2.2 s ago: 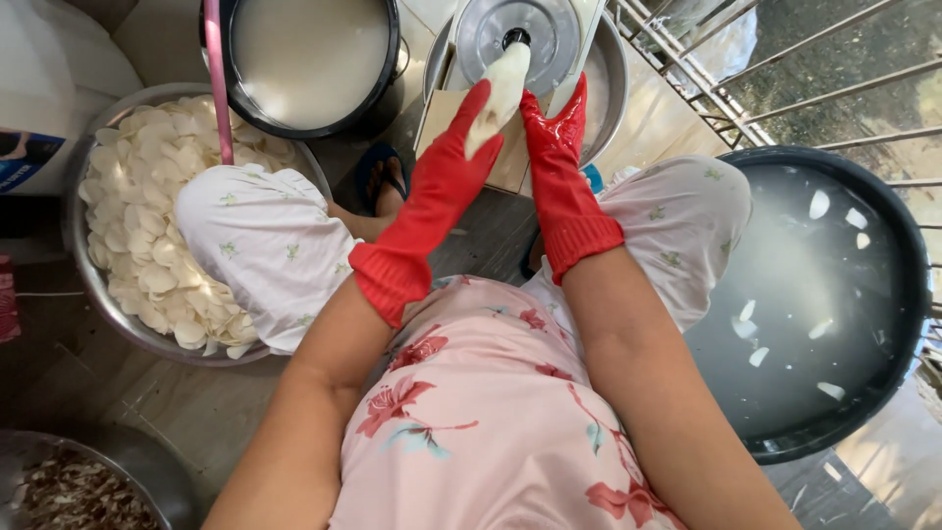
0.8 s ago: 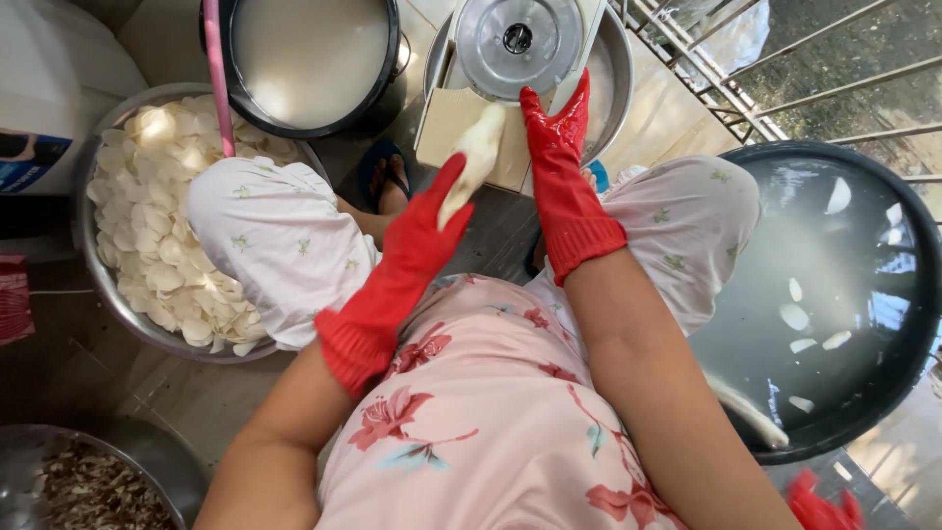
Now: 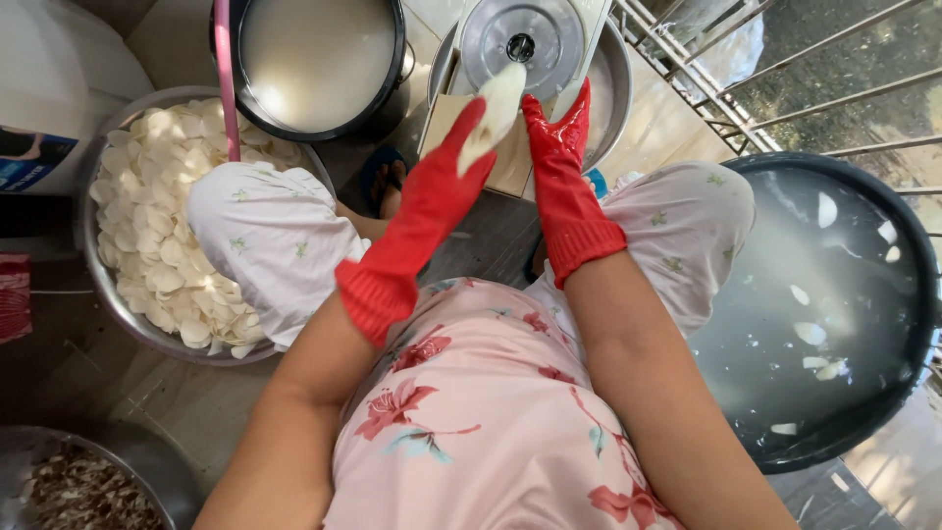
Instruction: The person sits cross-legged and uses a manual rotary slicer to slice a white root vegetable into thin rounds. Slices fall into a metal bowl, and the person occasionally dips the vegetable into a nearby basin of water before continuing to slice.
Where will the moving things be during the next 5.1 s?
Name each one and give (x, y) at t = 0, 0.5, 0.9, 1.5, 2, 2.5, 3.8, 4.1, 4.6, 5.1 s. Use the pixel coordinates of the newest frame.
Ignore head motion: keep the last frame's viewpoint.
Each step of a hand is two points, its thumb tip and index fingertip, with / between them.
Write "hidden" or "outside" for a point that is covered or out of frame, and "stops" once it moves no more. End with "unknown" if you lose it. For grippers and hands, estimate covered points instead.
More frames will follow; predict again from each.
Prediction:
peeled white root vegetable: (493, 116) (496, 106) (498, 111) (498, 97) (498, 100) (497, 103) (502, 84) (471, 171) stops
left hand: (489, 160)/(474, 106) (494, 149)/(476, 93) (493, 154)/(476, 102) (495, 144)/(476, 88) (496, 144)/(475, 91) (495, 147)/(474, 95) (499, 130)/(490, 84) (466, 205)/(458, 162) (463, 204)/(455, 162) (461, 199)/(450, 157)

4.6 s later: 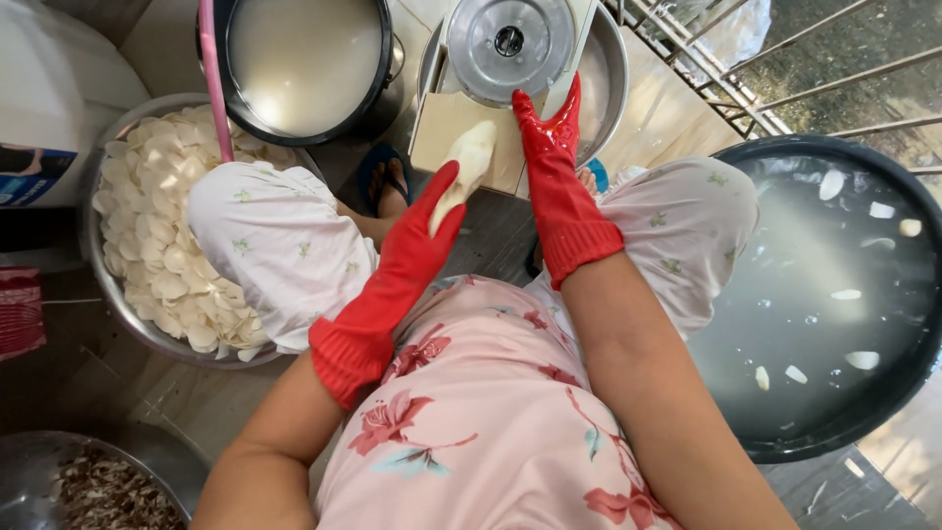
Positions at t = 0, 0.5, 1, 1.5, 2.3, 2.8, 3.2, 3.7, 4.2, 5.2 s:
peeled white root vegetable: (464, 171) (464, 166) (462, 163) (461, 162) (485, 86) (485, 93) (469, 139) (465, 145) (458, 163) (462, 157)
left hand: (460, 204)/(450, 162) (459, 199)/(446, 157) (458, 194)/(445, 153) (460, 190)/(447, 147) (485, 119)/(466, 76) (482, 122)/(464, 82) (465, 167)/(449, 126) (462, 173)/(444, 132) (455, 186)/(438, 145) (460, 180)/(445, 139)

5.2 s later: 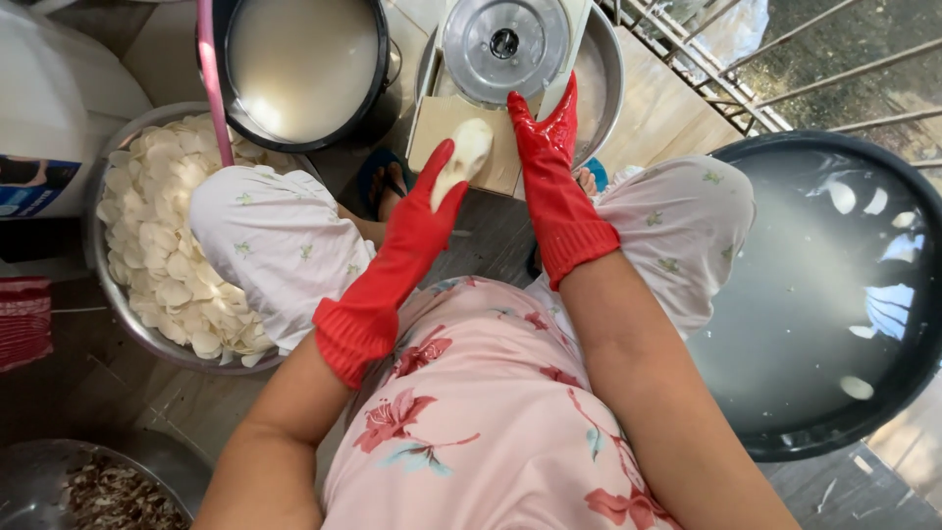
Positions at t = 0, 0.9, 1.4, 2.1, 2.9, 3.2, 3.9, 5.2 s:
peeled white root vegetable: (462, 159) (467, 153) (470, 127) (469, 145) (474, 108) (476, 114) (480, 95) (463, 145)
left hand: (461, 181)/(444, 141) (461, 193)/(450, 149) (467, 155)/(463, 113) (464, 176)/(453, 136) (472, 136)/(463, 92) (474, 143)/(462, 101) (477, 122)/(465, 80) (460, 167)/(445, 127)

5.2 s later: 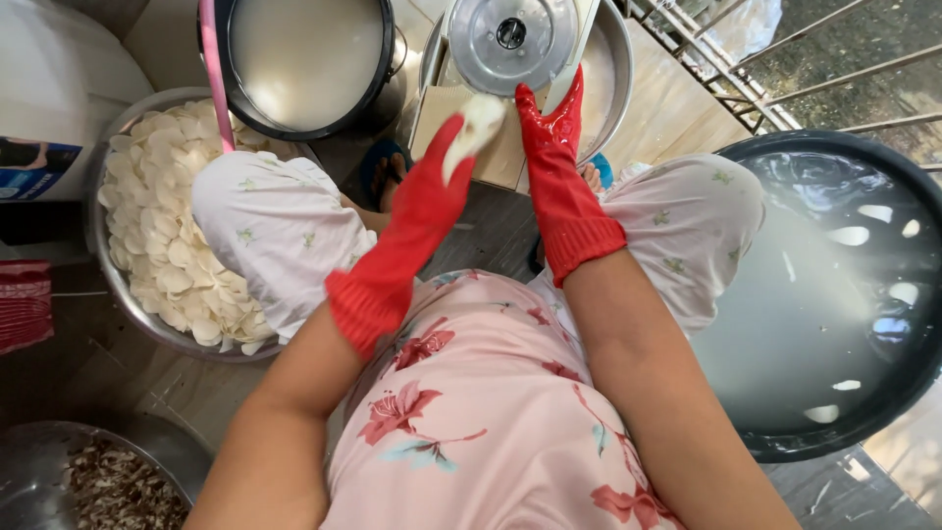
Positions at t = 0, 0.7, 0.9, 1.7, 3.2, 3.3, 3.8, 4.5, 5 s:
peeled white root vegetable: (473, 134) (491, 57) (469, 143) (490, 48) (495, 49) (490, 78) (482, 49) (471, 76) (467, 110)
left hand: (468, 157)/(454, 115) (490, 83)/(471, 41) (468, 161)/(454, 119) (491, 75)/(470, 35) (494, 76)/(473, 39) (486, 102)/(469, 61) (457, 51)/(475, 62) (472, 125)/(470, 71) (470, 146)/(463, 98)
right hand: (515, 85)/(579, 62) (514, 84)/(578, 63) (516, 88)/(578, 67) (514, 84)/(577, 63) (517, 86)/(580, 66) (518, 88)/(579, 68) (529, 85)/(591, 63) (507, 47)/(516, 25) (522, 50)/(592, 37)

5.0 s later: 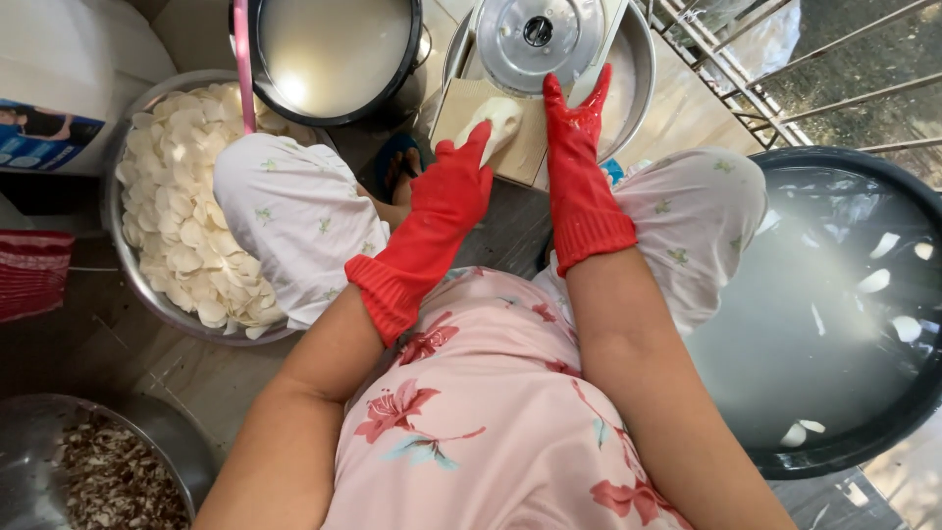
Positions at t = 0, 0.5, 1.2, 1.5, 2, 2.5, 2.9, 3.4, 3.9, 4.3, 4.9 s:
peeled white root vegetable: (489, 130) (487, 141) (522, 72) (487, 140) (489, 142) (483, 144) (509, 107) (503, 106) (511, 107) (521, 66) (507, 102)
left hand: (489, 165)/(486, 118) (485, 174)/(491, 129) (508, 110)/(513, 68) (484, 176)/(489, 132) (483, 176)/(494, 131) (478, 180)/(490, 135) (500, 143)/(510, 101) (497, 143)/(505, 100) (503, 143)/(513, 101) (516, 99)/(518, 51) (498, 138)/(508, 97)

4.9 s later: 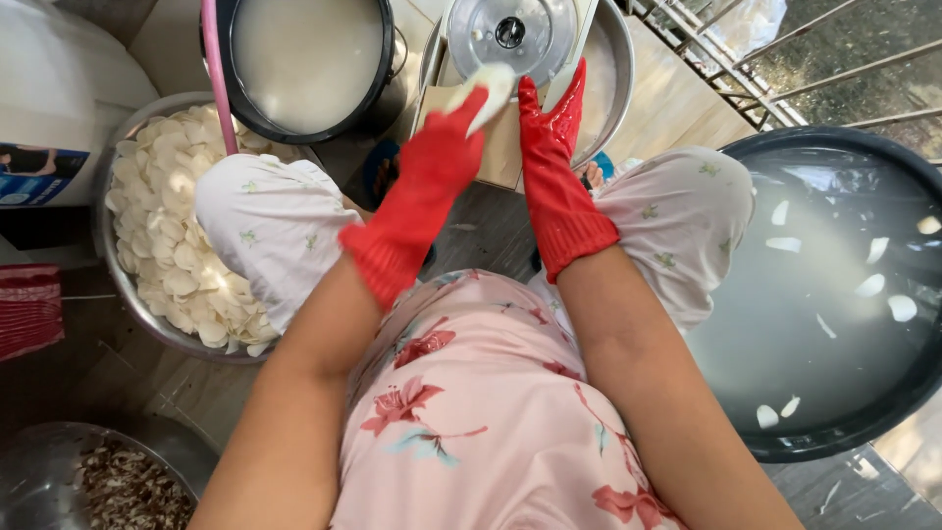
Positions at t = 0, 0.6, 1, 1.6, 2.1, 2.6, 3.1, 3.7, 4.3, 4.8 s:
peeled white root vegetable: (481, 96) (472, 136) (482, 113) (469, 137) (472, 139) (475, 85) (478, 121) (472, 129) (455, 140) (474, 133)
left hand: (476, 133)/(482, 90) (471, 165)/(478, 122) (476, 148)/(482, 105) (468, 165)/(474, 122) (470, 166)/(477, 123) (470, 97)/(469, 75) (476, 158)/(477, 120) (471, 162)/(471, 121) (457, 170)/(452, 131) (475, 161)/(471, 119)
right hand: (522, 81)/(584, 61) (523, 80)/(586, 61) (522, 80)/(584, 60) (522, 81)/(584, 61) (524, 79)/(586, 59) (523, 81)/(586, 62) (524, 79)/(579, 67) (520, 85)/(579, 70) (507, 86)/(564, 71) (516, 92)/(574, 73)

